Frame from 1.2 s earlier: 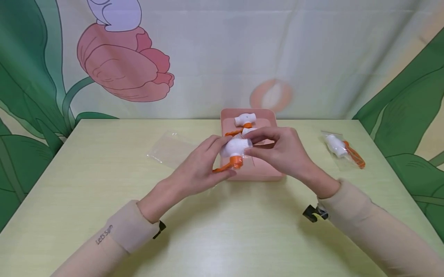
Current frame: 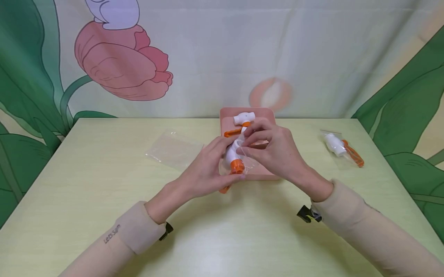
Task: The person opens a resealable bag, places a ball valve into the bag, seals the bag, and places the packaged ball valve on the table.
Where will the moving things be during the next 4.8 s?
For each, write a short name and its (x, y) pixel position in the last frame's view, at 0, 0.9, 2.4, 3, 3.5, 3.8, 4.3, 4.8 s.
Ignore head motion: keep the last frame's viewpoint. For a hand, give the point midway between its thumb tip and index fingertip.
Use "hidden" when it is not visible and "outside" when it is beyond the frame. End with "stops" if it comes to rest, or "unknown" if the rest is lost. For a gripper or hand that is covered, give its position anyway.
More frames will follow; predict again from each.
left hand: (236, 154) (230, 150) (230, 147) (224, 138) stops
right hand: (234, 149) (237, 146) (237, 147) (240, 147) (242, 147) (244, 145) (247, 143) (249, 139)

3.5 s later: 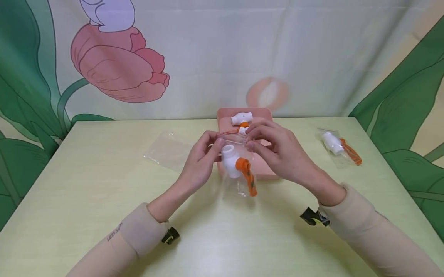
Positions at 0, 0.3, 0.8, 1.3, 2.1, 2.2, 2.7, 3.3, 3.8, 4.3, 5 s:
left hand: (220, 139) (219, 140) (219, 140) (219, 139) (217, 136) (217, 136) (224, 140) (223, 139) (226, 142) (231, 143) (232, 144)
right hand: (239, 147) (241, 145) (244, 143) (246, 139) (245, 140) (245, 140) (245, 139) (243, 140) (240, 145) stops

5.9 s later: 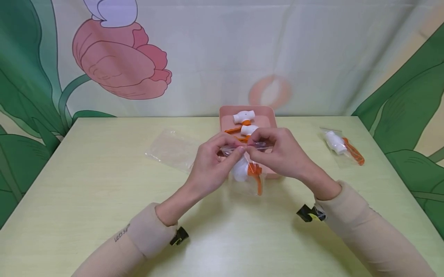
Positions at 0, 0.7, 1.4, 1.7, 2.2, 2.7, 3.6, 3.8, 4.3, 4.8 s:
white ball valve with orange handle: (246, 168) (245, 168) (241, 166) (240, 165) (241, 167) (243, 165) (240, 162) (237, 163) (236, 157) (235, 150)
clear resealable bag: (246, 169) (246, 169) (241, 167) (240, 167) (241, 169) (244, 168) (243, 165) (241, 164) (240, 155) (240, 147)
left hand: (238, 149) (234, 152) (229, 152) (227, 153) (226, 154) (227, 154) (225, 146) (223, 146) (215, 141) (216, 139)
right hand: (241, 150) (244, 152) (247, 152) (247, 151) (249, 152) (251, 150) (247, 138) (249, 136) (243, 147) (235, 151)

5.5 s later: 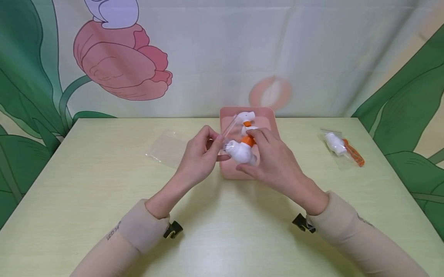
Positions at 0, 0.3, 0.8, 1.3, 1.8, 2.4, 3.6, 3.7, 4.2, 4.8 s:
white ball valve with orange handle: (241, 150) (242, 152) (246, 155) (259, 150) (280, 145) (302, 143) (318, 146) (318, 146) (321, 145) (322, 142)
clear resealable bag: (241, 144) (242, 145) (247, 149) (257, 145) (278, 145) (301, 146) (317, 146) (317, 146) (320, 143) (322, 139)
left hand: (219, 140) (221, 142) (225, 145) (229, 148) (233, 164) (233, 173) (220, 178) (216, 176) (201, 162) (190, 154)
right hand: (236, 151) (238, 151) (240, 154) (252, 151) (270, 145) (288, 144) (301, 150) (302, 150) (305, 148) (305, 146)

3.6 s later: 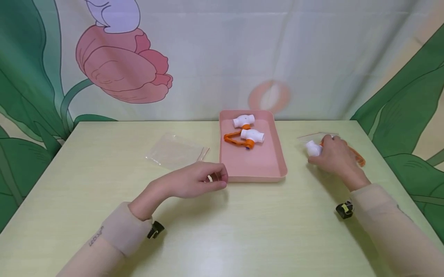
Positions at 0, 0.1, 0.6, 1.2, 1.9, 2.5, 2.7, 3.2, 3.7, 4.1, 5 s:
clear resealable bag: (314, 146) (315, 146) (318, 144) (319, 142) (325, 151) stops
clear resealable bag: (176, 153) (176, 153) (176, 153) (176, 153) (178, 157) (177, 158) (177, 158) (179, 160) (181, 162) (188, 158) (216, 162)
left hand: (220, 180) (216, 178) (201, 164) (189, 156) (191, 161) (190, 160) (190, 160) (192, 158) (194, 155) (200, 154) (222, 163)
right hand: (300, 152) (301, 152) (305, 150) (305, 149) (297, 143) (290, 144) (289, 144) (286, 144) (278, 142) (267, 147) (242, 163)

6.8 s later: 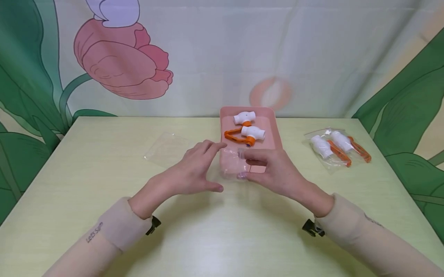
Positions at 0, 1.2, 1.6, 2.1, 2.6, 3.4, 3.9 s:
right hand: (232, 165) (235, 160) (232, 161) (231, 164) (236, 158) (248, 137) (247, 132)

